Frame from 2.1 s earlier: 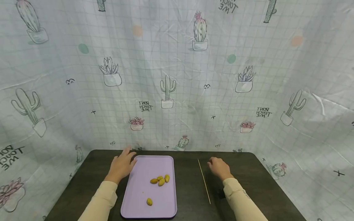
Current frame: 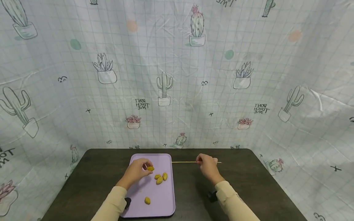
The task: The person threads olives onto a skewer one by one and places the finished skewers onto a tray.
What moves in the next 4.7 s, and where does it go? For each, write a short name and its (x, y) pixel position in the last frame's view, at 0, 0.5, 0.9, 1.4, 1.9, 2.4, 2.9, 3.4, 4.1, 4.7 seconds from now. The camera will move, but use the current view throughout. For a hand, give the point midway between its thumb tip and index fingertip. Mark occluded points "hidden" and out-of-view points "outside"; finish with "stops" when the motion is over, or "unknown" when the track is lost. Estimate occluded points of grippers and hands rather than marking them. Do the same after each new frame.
thin wooden skewer: (192, 162) (189, 161) (185, 162) (185, 162) (185, 162) (185, 163) (186, 162) (185, 163) (181, 162) (180, 164)
right hand: (203, 162) (199, 160) (195, 161) (195, 161) (195, 161) (196, 162) (196, 161) (195, 163) (198, 160) (200, 162)

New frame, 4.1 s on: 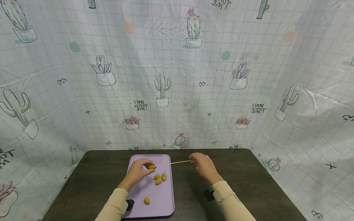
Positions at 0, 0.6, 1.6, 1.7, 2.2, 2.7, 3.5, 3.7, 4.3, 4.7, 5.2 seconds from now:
thin wooden skewer: (180, 162) (179, 164) (171, 165) (171, 165) (168, 165) (167, 165) (165, 165) (165, 165) (163, 164) (162, 164) (152, 165)
yellow-green olive: (152, 167) (153, 168) (150, 164) (150, 164) (152, 165) (152, 165) (154, 165) (155, 165) (155, 164) (157, 164) (162, 166)
left hand: (161, 168) (162, 169) (159, 164) (159, 164) (161, 165) (161, 165) (163, 165) (164, 165) (164, 164) (166, 164) (171, 166)
right hand: (197, 160) (199, 162) (194, 166) (194, 166) (192, 166) (191, 167) (189, 166) (189, 166) (188, 166) (185, 166) (180, 166)

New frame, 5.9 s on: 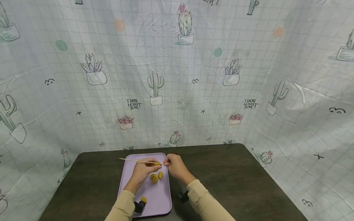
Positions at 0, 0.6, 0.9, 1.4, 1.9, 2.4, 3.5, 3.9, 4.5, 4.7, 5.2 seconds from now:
thin wooden skewer: (145, 161) (146, 161) (147, 160) (154, 158) (156, 159) (167, 161) (166, 162) stops
yellow-green olive: (157, 164) (155, 163) (155, 162) (161, 161) (164, 161) (173, 163) (175, 164) stops
yellow-green olive: (153, 176) (153, 176) (153, 176) (153, 176) (152, 174) (143, 160) (140, 158) (143, 159) (146, 157) (147, 158) (148, 159)
left hand: (167, 164) (165, 163) (164, 162) (158, 174) (160, 174) (152, 160) (149, 157) (152, 158) (154, 158) (155, 158) (157, 160)
right hand: (172, 164) (172, 163) (172, 162) (178, 161) (181, 162) (189, 163) (191, 164) (191, 164) stops

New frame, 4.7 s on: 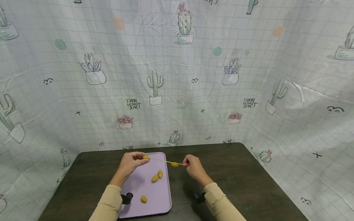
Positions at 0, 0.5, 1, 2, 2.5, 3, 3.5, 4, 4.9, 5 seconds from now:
thin wooden skewer: (166, 161) (164, 163) (163, 162) (160, 162) (158, 162) (155, 161) (154, 159) (159, 157) (161, 165) (161, 164)
yellow-green olive: (174, 165) (173, 166) (171, 165) (167, 165) (165, 164) (162, 164) (163, 162) (166, 161) (169, 167) (170, 167)
yellow-green olive: (147, 157) (148, 158) (149, 159) (152, 160) (153, 161) (154, 161) (154, 159) (159, 158) (161, 166) (162, 166)
yellow-green olive: (155, 179) (155, 179) (155, 179) (155, 179) (155, 179) (155, 179) (155, 179) (155, 179) (139, 163) (137, 162)
left hand: (155, 158) (156, 159) (157, 159) (161, 160) (162, 160) (163, 161) (163, 161) (161, 177) (146, 162) (145, 161)
right hand: (191, 164) (190, 166) (187, 165) (184, 165) (182, 165) (180, 165) (179, 162) (183, 161) (186, 166) (187, 166)

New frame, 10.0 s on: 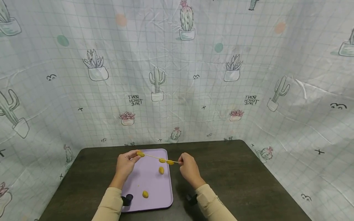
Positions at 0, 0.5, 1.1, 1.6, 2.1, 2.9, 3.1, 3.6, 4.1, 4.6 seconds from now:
thin wooden skewer: (162, 160) (160, 160) (158, 159) (157, 159) (155, 159) (154, 160) (155, 159) (162, 154) (163, 155) (165, 157)
yellow-green olive: (170, 162) (168, 163) (166, 162) (165, 162) (163, 162) (161, 163) (162, 162) (169, 158) (171, 159) (172, 160)
yellow-green olive: (162, 160) (160, 161) (158, 160) (157, 160) (155, 160) (154, 160) (155, 160) (162, 156) (163, 156) (165, 158)
yellow-green olive: (141, 154) (142, 155) (143, 155) (144, 155) (145, 156) (146, 157) (147, 157) (155, 152) (156, 153) (157, 155)
yellow-green olive: (145, 194) (145, 194) (145, 194) (145, 194) (145, 194) (145, 194) (145, 194) (145, 194) (145, 194) (146, 186)
left hand: (147, 153) (149, 154) (151, 155) (152, 154) (152, 155) (154, 157) (154, 157) (148, 172) (153, 191) (152, 188)
right hand: (186, 163) (185, 164) (183, 163) (182, 163) (180, 163) (178, 165) (179, 164) (184, 161) (186, 161) (188, 162)

